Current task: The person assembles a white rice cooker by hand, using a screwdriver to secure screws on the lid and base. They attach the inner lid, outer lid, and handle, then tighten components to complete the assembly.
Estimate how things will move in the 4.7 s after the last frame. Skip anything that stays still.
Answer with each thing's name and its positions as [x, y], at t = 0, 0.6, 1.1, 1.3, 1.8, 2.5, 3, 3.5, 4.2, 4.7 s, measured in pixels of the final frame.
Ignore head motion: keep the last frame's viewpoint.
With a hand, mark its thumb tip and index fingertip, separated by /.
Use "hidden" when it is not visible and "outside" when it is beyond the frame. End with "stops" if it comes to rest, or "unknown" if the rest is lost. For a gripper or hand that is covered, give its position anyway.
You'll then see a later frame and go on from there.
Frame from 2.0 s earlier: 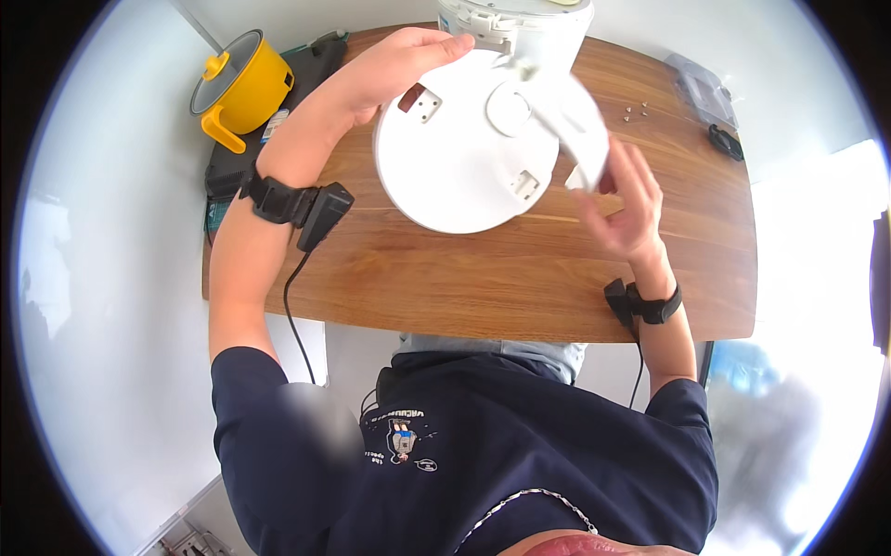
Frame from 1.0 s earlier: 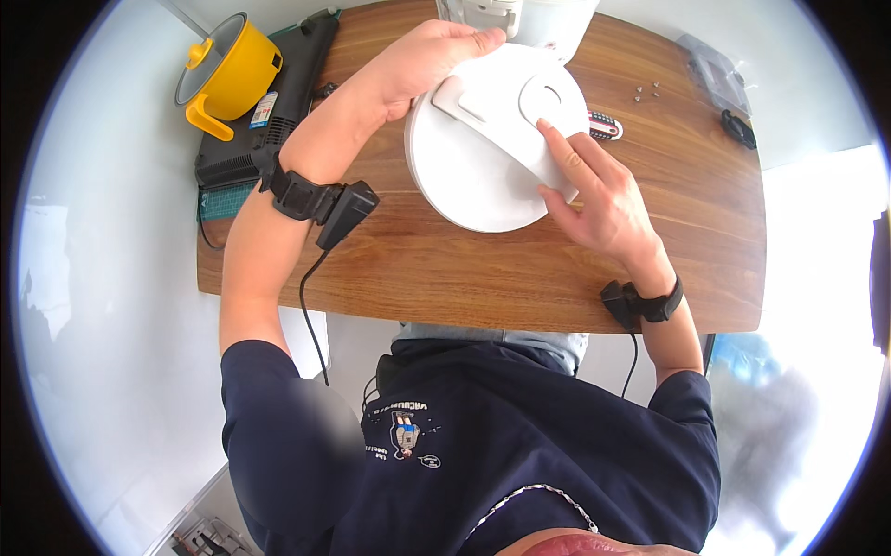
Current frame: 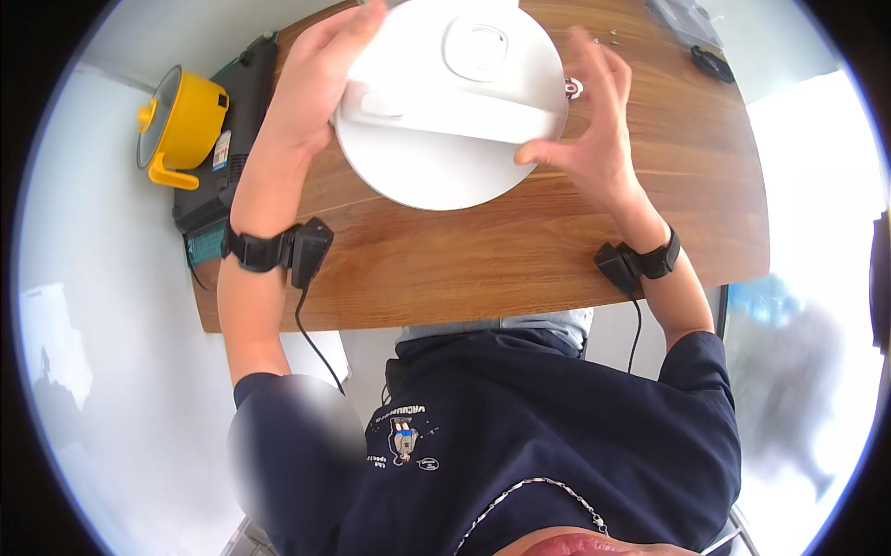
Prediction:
round white rice cooker lid: [451, 101] [460, 115] [454, 133] [449, 142] [448, 157] [463, 167] [464, 162] [469, 163] [471, 158] [473, 157]
small silver screw: [594, 39] [594, 39] [594, 39] [594, 39] [594, 39] [592, 40] [506, 61] hidden hidden hidden
left hand: [367, 13]/[400, 21] [327, 53]/[383, 46] [392, 103]/[414, 97] [394, 113]/[408, 100] [397, 116]/[411, 92] [413, 121]/[430, 97] [419, 118]/[437, 93] [422, 120]/[443, 89] [426, 116]/[448, 83] unknown
right hand: [513, 149]/[564, 41] [531, 158]/[537, 120] [511, 182]/[477, 183] [498, 206]/[460, 194] [602, 43]/[604, 36] [599, 40]/[597, 38] [535, 59]/[530, 48] [453, 106]/[453, 102] [459, 99]/[455, 96] [462, 99]/[458, 97]

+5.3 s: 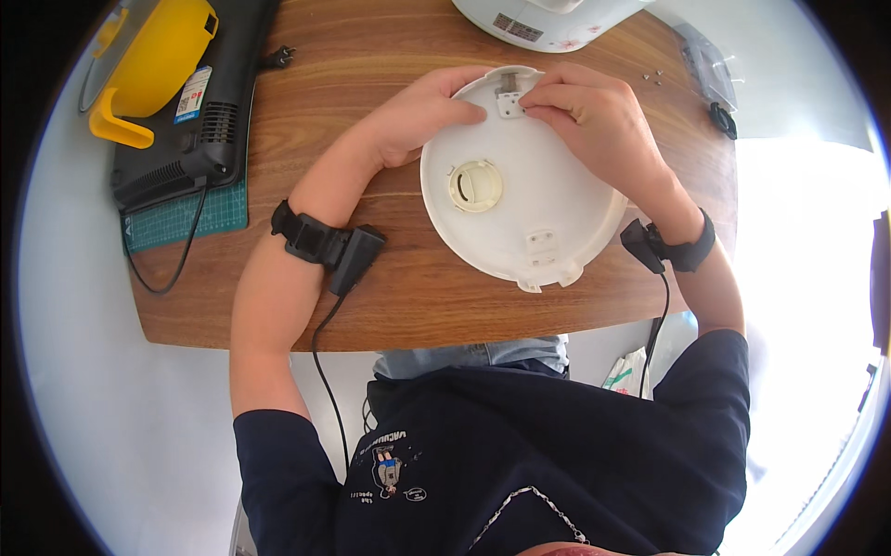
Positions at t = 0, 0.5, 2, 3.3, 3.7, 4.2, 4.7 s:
round white rice cooker lid: [523, 177] [525, 178] [496, 192] [513, 185] stops
red, white and black screwdriver: [601, 118] [601, 118] [601, 118] [643, 76] [625, 61] [610, 68] [604, 67]
small silver screw: [521, 107] [522, 116] hidden [516, 123] stops
left hand: [489, 117]/[511, 84] [489, 122]/[517, 91] [449, 130]/[467, 94] [478, 127]/[498, 97] stops
right hand: [539, 112]/[528, 104] [541, 114]/[535, 108] [530, 115]/[542, 112] [694, 111]/outside [649, 101]/outside [637, 137]/outside [655, 111]/outside

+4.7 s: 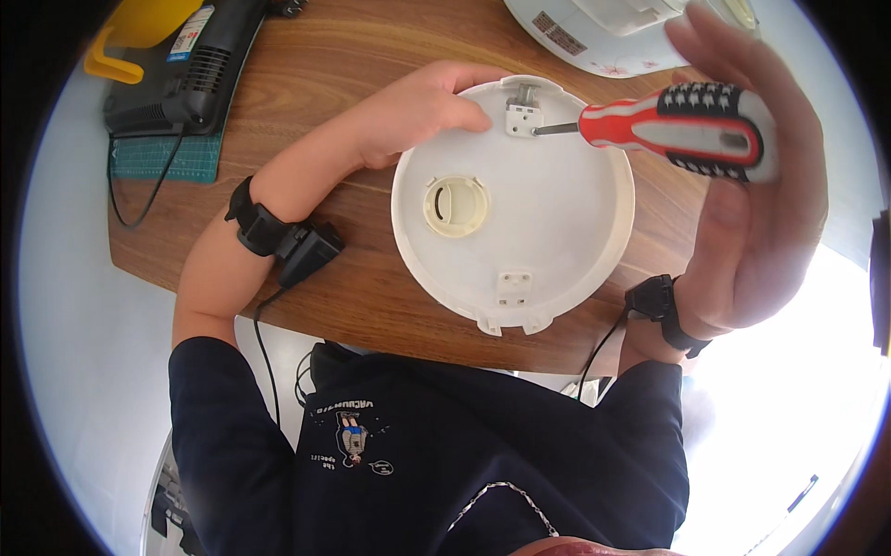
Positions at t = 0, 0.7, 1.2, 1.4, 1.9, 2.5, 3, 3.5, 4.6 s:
round white rice cooker lid: [512, 202] [518, 204] [526, 205] [522, 201] [517, 224] [520, 222] [489, 237] [517, 202] [513, 201]
red, white and black screwdriver: [665, 128] [695, 178] [716, 157] [722, 166] [667, 157] [680, 149] [628, 138] [775, 212] [747, 140]
small silver screw: [709, 133] [709, 133] [709, 133] [709, 133] [709, 133] [709, 133] [709, 133] [709, 133] [712, 99]
left hand: [493, 130]/[521, 97] [488, 127]/[511, 93] [477, 123]/[510, 93] [471, 126]/[506, 93] [462, 115]/[486, 97] [450, 118]/[480, 98] [429, 117]/[454, 97] [436, 118]/[463, 85] [465, 122]/[494, 94]
right hand: [709, 219]/[724, 38] [679, 199]/[690, 90] [656, 207]/[675, 99] [626, 199]/[646, 87] [577, 154]/[602, 38] [598, 150]/[641, 50] [564, 148]/[640, 59] [784, 122]/[784, 125] [720, 108]/[714, 97]

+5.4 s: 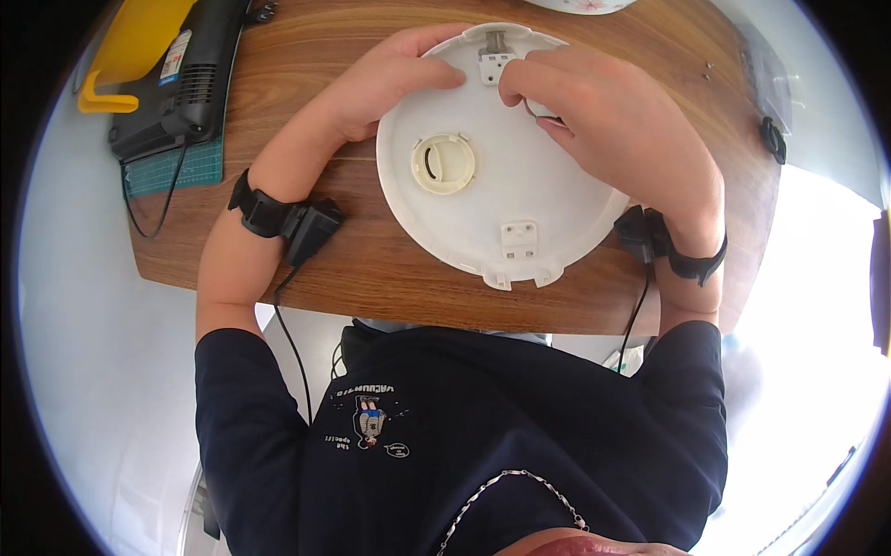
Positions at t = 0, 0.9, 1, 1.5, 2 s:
round white rice cooker lid: [504, 153] [507, 146] [510, 146] [547, 164] [547, 164]
red, white and black screwdriver: [548, 114] [548, 104] [552, 101] [648, 45] [662, 55]
left hand: [460, 77]/[491, 45] [464, 74]/[492, 43] [463, 73]/[488, 41] [435, 37]/outside [561, 19]/[577, 22]
right hand: [544, 113]/[524, 96] [543, 107]/[520, 87] [544, 102]/[523, 83] [596, 29]/[605, 13] [604, 33]/outside

